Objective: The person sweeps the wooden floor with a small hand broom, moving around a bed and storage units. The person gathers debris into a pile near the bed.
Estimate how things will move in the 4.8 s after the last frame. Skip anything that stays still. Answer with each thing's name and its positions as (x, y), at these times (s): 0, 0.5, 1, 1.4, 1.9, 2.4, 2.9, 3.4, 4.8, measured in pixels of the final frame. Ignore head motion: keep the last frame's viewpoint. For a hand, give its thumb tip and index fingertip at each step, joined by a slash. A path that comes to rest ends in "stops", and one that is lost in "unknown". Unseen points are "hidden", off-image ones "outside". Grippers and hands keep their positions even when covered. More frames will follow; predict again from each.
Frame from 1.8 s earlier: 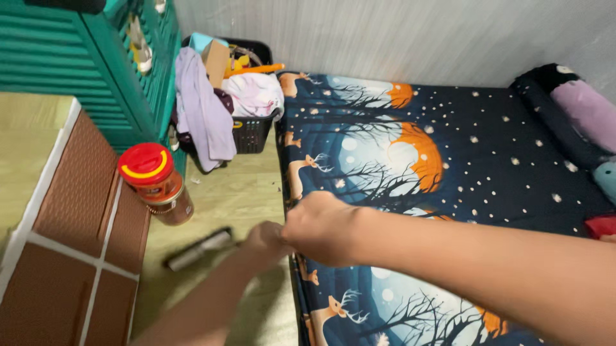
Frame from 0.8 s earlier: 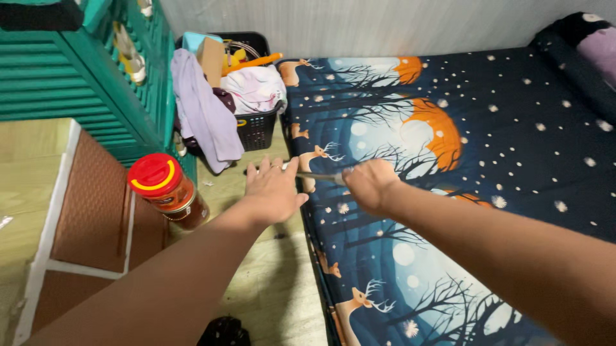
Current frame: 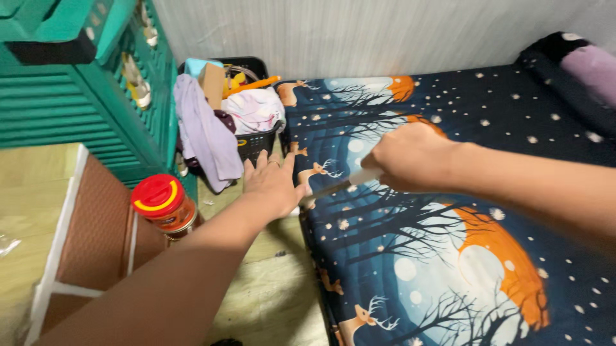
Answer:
white long-handled broom with black bristles: (327, 191) (318, 224) (339, 212) (296, 165) (324, 229) outside outside outside outside
left hand: (306, 189)/(289, 153) (301, 205)/(280, 174) (300, 209)/(275, 186) (287, 219)/(261, 196) (327, 257)/(307, 225) outside outside outside outside
right hand: (388, 178)/(381, 171) (383, 242)/(363, 229) (432, 184)/(401, 184) (338, 176)/(335, 175) (378, 239)/(369, 235) outside outside unknown

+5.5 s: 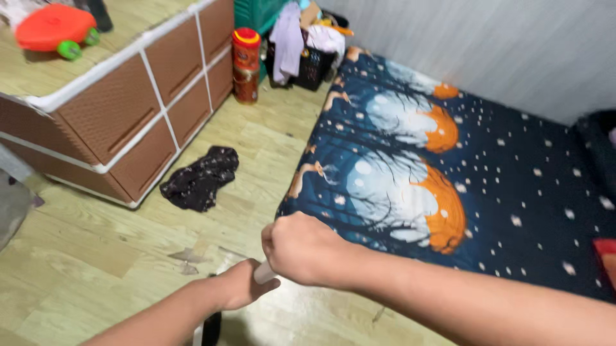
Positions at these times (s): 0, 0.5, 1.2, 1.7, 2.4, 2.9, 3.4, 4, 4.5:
white long-handled broom with black bristles: (263, 274) (204, 283) (298, 248) outside outside outside outside outside outside
left hand: (277, 284)/(267, 283) (250, 292)/(253, 284) (305, 262)/(295, 260) (372, 345)/(368, 332) outside outside outside outside outside
right hand: (272, 253)/(273, 258) (233, 290)/(237, 288) (309, 244)/(304, 243) outside outside outside outside outside outside

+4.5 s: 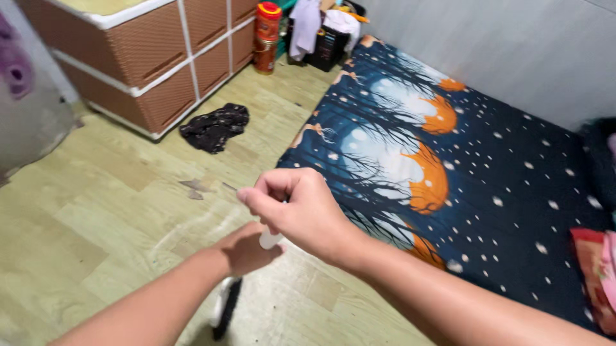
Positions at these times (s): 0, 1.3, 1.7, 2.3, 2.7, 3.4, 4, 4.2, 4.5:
white long-handled broom with black bristles: (268, 241) outside (92, 278) outside outside outside outside outside outside
left hand: (280, 251)/(277, 245) (163, 267)/(167, 262) (136, 293)/(137, 307) (42, 306)/(60, 299) outside (41, 249)/(46, 250) (58, 292)/(61, 303) outside outside
right hand: (244, 195)/(260, 219) outside/(107, 337) outside outside outside outside outside outside outside

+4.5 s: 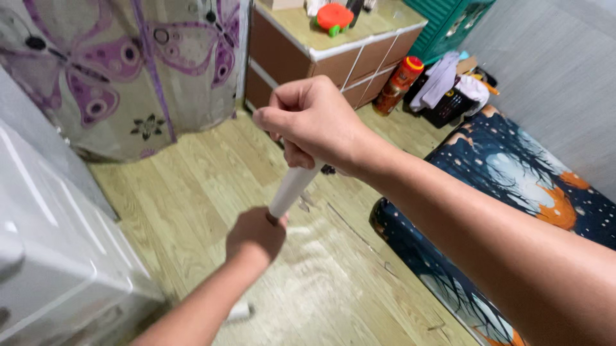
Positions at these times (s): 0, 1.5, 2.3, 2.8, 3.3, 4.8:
white long-handled broom with black bristles: (285, 200) (320, 221) (417, 195) (332, 173) (420, 148) (306, 78)
left hand: (283, 216)/(274, 225) (364, 274)/(362, 289) (464, 241)/(476, 246) (357, 216)/(354, 220) (452, 197)/(458, 200) (333, 115)/(328, 121)
right hand: (254, 116)/(277, 138) (360, 227)/(365, 255) (432, 182)/(437, 195) (402, 176)/(396, 194) (453, 128)/(453, 141) (338, 65)/(341, 75)

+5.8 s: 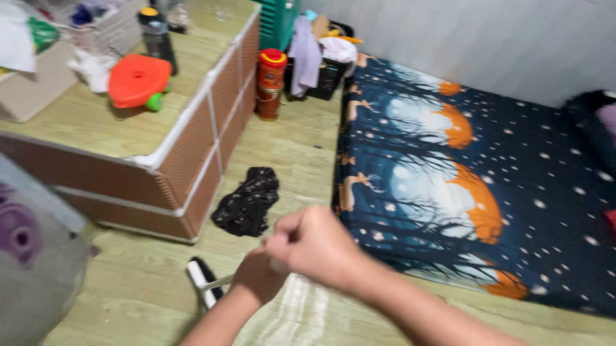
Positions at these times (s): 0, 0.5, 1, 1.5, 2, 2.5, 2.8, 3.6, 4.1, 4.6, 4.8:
white long-handled broom with black bristles: (223, 282) (219, 236) (140, 232) (32, 228) (25, 203) outside (7, 203) (98, 156) (30, 235) (40, 227) (52, 261)
left hand: (289, 259)/(286, 249) (283, 223)/(291, 219) (220, 215)/(220, 210) (138, 198)/(141, 188) (126, 161)/(129, 166) (86, 207)/(89, 219) (103, 175)/(110, 183) (131, 165)/(135, 174) (134, 202)/(130, 207) (129, 196)/(128, 195) (146, 232)/(147, 246)
right hand: (267, 246)/(280, 260) (264, 187)/(278, 207) (156, 180)/(174, 197) (31, 179)/(63, 190) (4, 127)/(22, 138) outside/(9, 195) outside/(5, 157) (30, 113)/(49, 124) (44, 175)/(68, 177) (53, 191)/(79, 191) (67, 226)/(93, 229)

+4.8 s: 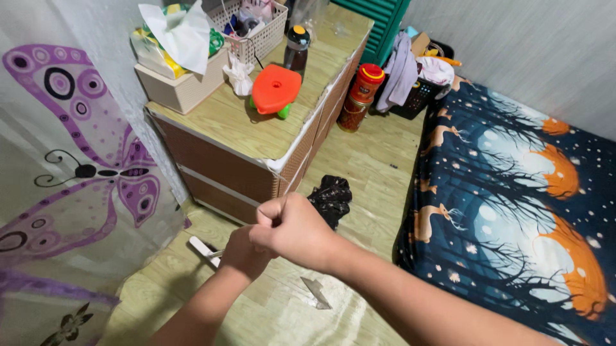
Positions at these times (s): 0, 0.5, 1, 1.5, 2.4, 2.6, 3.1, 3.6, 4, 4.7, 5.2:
white long-handled broom with black bristles: (216, 255) (403, 266) outside outside outside outside outside outside outside outside outside
left hand: (277, 238)/(272, 250) (410, 263)/(399, 258) (405, 325)/(385, 326) (473, 332)/(465, 297) outside outside outside outside outside outside outside
right hand: (253, 235)/(275, 244) (422, 252)/(437, 270) (429, 330)/outside outside outside outside outside outside outside outside outside

